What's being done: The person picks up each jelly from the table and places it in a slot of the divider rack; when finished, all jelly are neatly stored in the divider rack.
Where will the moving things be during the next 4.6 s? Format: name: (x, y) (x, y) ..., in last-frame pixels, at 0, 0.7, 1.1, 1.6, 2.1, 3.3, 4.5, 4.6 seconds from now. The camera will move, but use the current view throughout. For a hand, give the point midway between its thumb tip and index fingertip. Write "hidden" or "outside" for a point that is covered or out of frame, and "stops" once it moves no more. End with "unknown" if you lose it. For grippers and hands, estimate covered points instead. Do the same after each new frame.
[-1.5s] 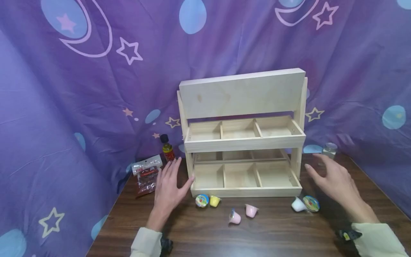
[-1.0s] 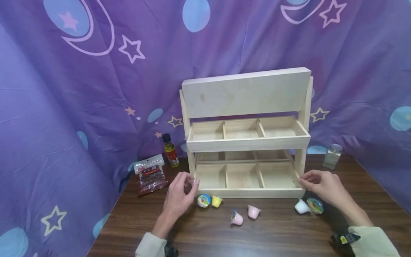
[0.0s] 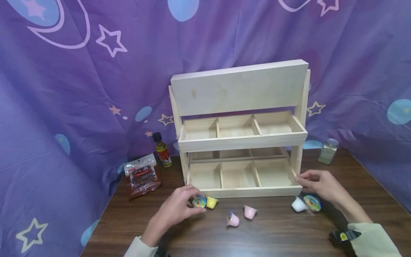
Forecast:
yellow jelly cup: (200, 202) (201, 206) (204, 209) (201, 202) (200, 184) (205, 178) (201, 178) (201, 178)
left hand: (210, 202) (211, 203) (212, 206) (211, 201) (210, 182) (212, 176) (215, 190) (215, 193)

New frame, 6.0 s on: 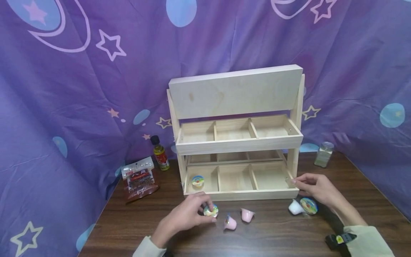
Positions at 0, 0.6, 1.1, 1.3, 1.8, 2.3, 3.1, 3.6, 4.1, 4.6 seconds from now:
yellow jelly cup: (211, 211) (210, 209) (209, 192) (211, 186) (209, 177) (209, 181) stops
left hand: (220, 214) (219, 210) (218, 193) (219, 187) (218, 177) (219, 180) (218, 181) (218, 180) (228, 203) (233, 219)

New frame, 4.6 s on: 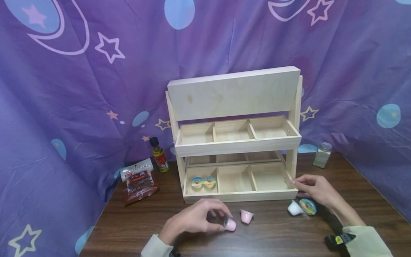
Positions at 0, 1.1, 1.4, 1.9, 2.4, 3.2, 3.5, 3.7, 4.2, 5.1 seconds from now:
pink jelly cup: (230, 224) (231, 222) (230, 220) (227, 208) (228, 187) (230, 182) (227, 183) stops
left hand: (232, 220) (236, 217) (236, 216) (236, 205) (237, 186) (238, 181) (235, 182) (235, 182) (235, 183) (249, 201)

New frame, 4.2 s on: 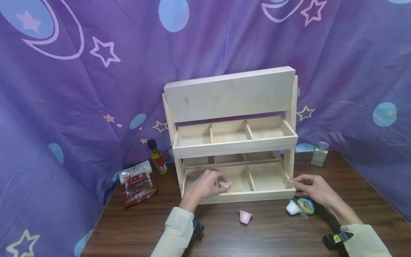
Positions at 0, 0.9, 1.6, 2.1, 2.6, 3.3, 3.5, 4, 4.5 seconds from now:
pink jelly cup: (245, 216) (245, 216) (245, 219) (247, 219) (247, 222) (246, 222) (247, 212) (239, 183) (239, 179)
left hand: (233, 184) (247, 201) (251, 216) (250, 224) (252, 219) (253, 219) (253, 210) (246, 181) (245, 176)

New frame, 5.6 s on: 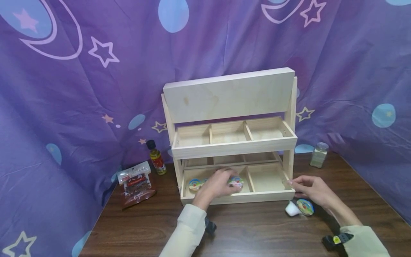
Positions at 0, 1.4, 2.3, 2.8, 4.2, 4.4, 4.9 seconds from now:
white jelly cup: (292, 208) (289, 210) (290, 209) (275, 191) (259, 182) stops
left hand: (244, 179) (295, 212) (299, 207) (284, 189) (267, 180) stops

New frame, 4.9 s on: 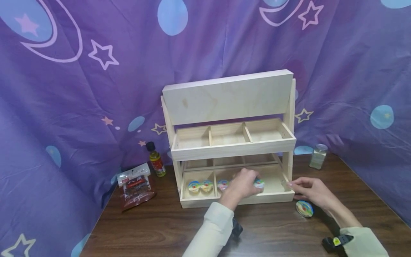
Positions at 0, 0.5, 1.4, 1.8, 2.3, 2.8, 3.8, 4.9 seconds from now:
white jelly cup: (304, 208) (304, 208) (307, 210) (304, 212) (298, 215) (292, 215) (271, 180) (273, 183)
left hand: (265, 183) (266, 182) (308, 206) (305, 209) (302, 216) (299, 216) (280, 177) (281, 182)

